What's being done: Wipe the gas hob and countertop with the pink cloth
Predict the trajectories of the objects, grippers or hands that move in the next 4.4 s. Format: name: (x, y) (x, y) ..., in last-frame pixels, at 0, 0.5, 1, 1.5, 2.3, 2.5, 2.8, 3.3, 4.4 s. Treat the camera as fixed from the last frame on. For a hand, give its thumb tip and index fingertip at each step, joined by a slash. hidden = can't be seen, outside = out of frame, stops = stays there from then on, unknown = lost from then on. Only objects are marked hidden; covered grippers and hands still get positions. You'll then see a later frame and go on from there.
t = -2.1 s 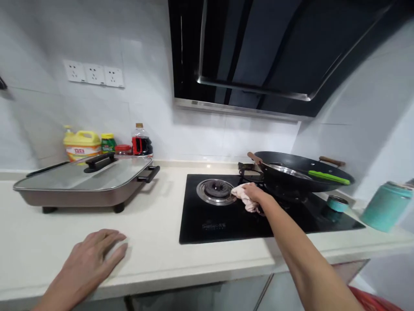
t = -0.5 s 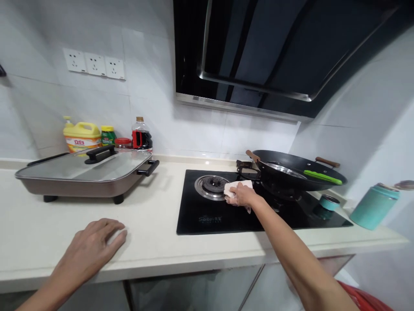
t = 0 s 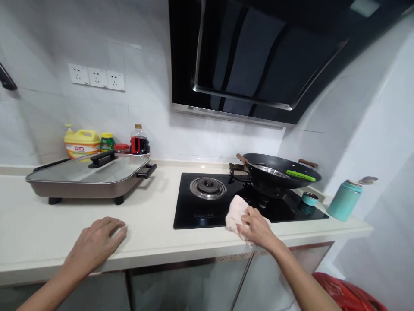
pink cloth: (239, 216) (282, 212) (260, 197) (233, 190) (193, 212) (222, 210) (255, 214) (285, 211) (221, 221)
right hand: (239, 225)/(246, 230) (281, 212)/(279, 201) (256, 194)/(257, 194) (227, 192)/(226, 186) (184, 223)/(187, 211) (215, 218)/(217, 207) (257, 218)/(260, 212) (281, 209)/(290, 210) (228, 232)/(228, 224)

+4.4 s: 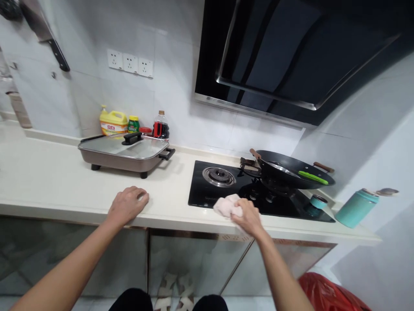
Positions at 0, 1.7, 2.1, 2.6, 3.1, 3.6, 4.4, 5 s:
pink cloth: (228, 206) hidden (206, 201) (189, 194) (164, 205) (175, 185) (204, 162) (231, 168)
left hand: (146, 195)/(146, 198) (140, 189)/(143, 196) (144, 193)/(146, 198) (148, 194)/(147, 196) (158, 200)/(159, 189) (187, 190)/(181, 180) (211, 165)/(209, 161) (239, 172)/(235, 168)

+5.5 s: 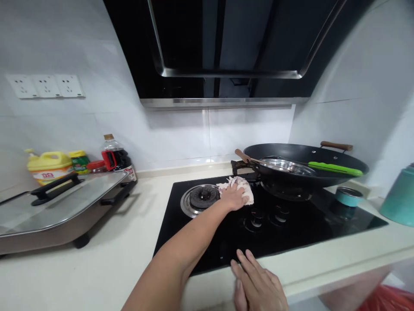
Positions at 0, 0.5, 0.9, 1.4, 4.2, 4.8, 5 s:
pink cloth: (237, 191) (236, 204) (224, 220) (174, 229) (234, 209) (239, 251) (247, 257)
left hand: (249, 197)/(244, 191) (246, 214)/(241, 207) (230, 234)/(226, 222) (177, 244)/(177, 231) (243, 213)/(243, 212) (248, 260)/(247, 265) (259, 270)/(257, 271)
right hand: (242, 278)/(231, 262) (241, 280)/(232, 265) (240, 280)/(231, 265) (240, 283)/(233, 265) (246, 298)/(235, 279) outside/(238, 293) outside

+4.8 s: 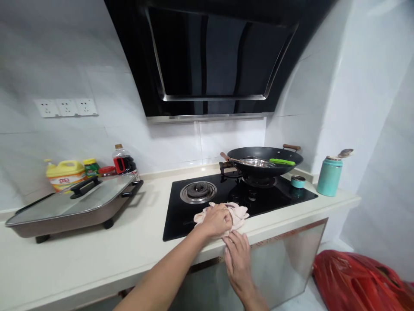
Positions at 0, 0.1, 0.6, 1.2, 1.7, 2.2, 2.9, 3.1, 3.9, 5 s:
pink cloth: (224, 219) (229, 221) (234, 226) (183, 246) (81, 284) (131, 274) (226, 237) (225, 237) (93, 285) hidden
left hand: (229, 222)/(228, 225) (235, 226)/(234, 227) (250, 239)/(249, 223) (200, 252)/(198, 237) (103, 270)/(107, 258) (153, 271)/(151, 257) (249, 252)/(243, 227) (248, 251)/(237, 225) (114, 295)/(112, 262) unknown
right hand: (229, 251)/(222, 240) (240, 275)/(235, 263) unknown

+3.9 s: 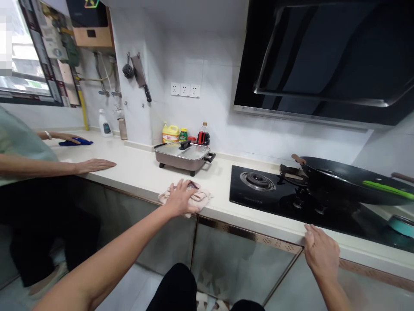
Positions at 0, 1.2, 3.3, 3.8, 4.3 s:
pink cloth: (186, 198) hidden (202, 209) (257, 226) (247, 221)
right hand: (308, 234)/(305, 226) (308, 238)/(306, 228) (307, 233)/(304, 224) (301, 229)/(299, 219) (247, 235)/(247, 208)

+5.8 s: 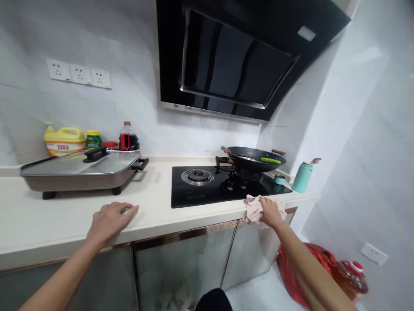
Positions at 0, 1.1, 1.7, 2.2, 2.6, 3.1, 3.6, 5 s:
pink cloth: (259, 210) (231, 214) (257, 209) (213, 218) (249, 212) (266, 188) hidden (221, 196)
right hand: (261, 215)/(256, 201) (232, 217)/(231, 205) (259, 215)/(256, 201) (214, 221)/(213, 209) (250, 213)/(246, 204) (265, 183)/(270, 182) unknown

